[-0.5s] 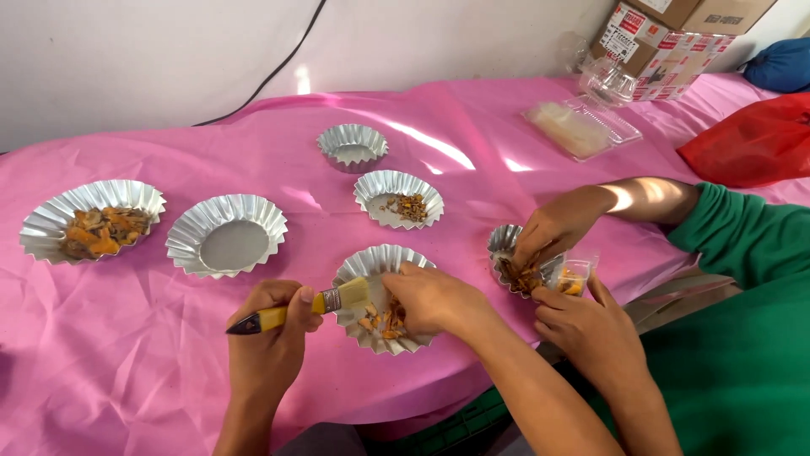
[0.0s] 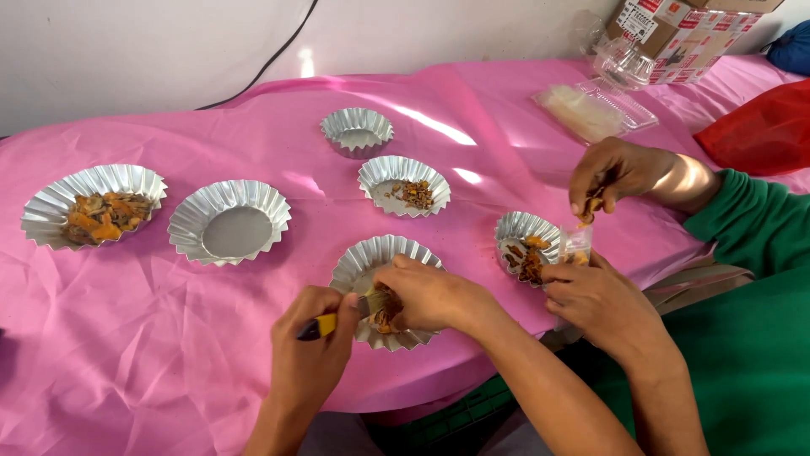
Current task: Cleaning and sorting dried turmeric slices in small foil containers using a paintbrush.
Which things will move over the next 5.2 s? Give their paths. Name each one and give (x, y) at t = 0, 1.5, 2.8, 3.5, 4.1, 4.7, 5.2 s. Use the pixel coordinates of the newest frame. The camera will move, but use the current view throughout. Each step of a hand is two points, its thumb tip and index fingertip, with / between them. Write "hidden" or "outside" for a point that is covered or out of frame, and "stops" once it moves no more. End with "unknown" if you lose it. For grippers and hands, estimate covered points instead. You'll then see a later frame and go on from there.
yellow-handled paintbrush: (344, 317) (334, 337) (326, 326) (342, 333) (315, 318) (303, 312) (290, 328)
bunch of dried turmeric slices: (386, 312) (396, 281) (405, 271) hidden hidden hidden hidden
pinch of dried turmeric slices: hidden hidden hidden (384, 285) (384, 285) (396, 309) (393, 312)
left hand: (347, 301)/(337, 321) (333, 311)/(335, 335) (329, 312)/(337, 335) (345, 313)/(345, 335) (319, 294)/(315, 317) (300, 288)/(304, 307) (286, 304)/(289, 327)
right hand: (395, 332)/(389, 305) (401, 288)/(394, 288) (400, 276)/(399, 269) (541, 259)/(530, 256) (423, 308)/(399, 298) (402, 333)/(396, 306) (404, 337)/(393, 327)

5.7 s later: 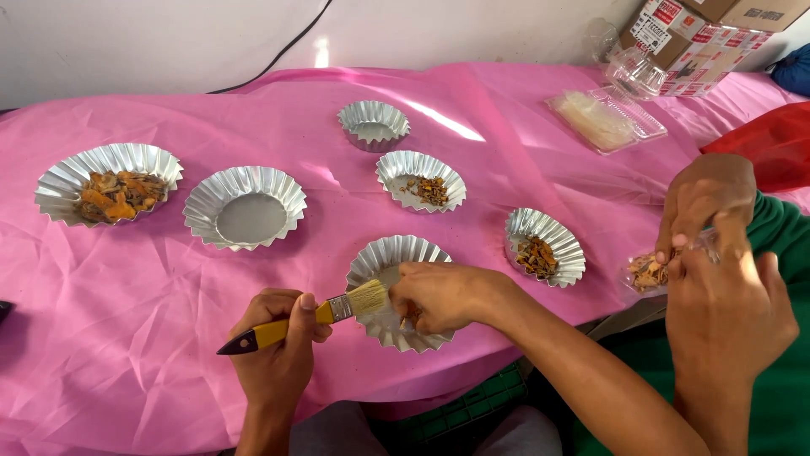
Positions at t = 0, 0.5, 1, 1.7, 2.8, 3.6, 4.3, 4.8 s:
yellow-handled paintbrush: (305, 319) (314, 325) (335, 334) (306, 313) (298, 330) (297, 332) (317, 335) (365, 324)
pinch of dried turmeric slices: (412, 300) (414, 294) (417, 287) (546, 242) hidden hidden hidden hidden
small dried turmeric bits: hidden hidden (431, 315) (431, 315) (424, 315) (418, 314) (423, 297) (447, 274)
left hand: (306, 294)/(311, 324) (312, 301)/(316, 327) (335, 307)/(337, 324) (297, 294)/(300, 304) (295, 310)/(298, 329) (294, 310)/(293, 331) (319, 315)/(316, 334) (368, 303)/(362, 325)
right hand: (427, 326)/(413, 325) (419, 319)/(421, 326) (418, 292)/(414, 284) (563, 246)/(542, 250) (446, 300)/(455, 311) (422, 320)/(421, 330) (429, 304)/(419, 302) (455, 279)/(449, 273)

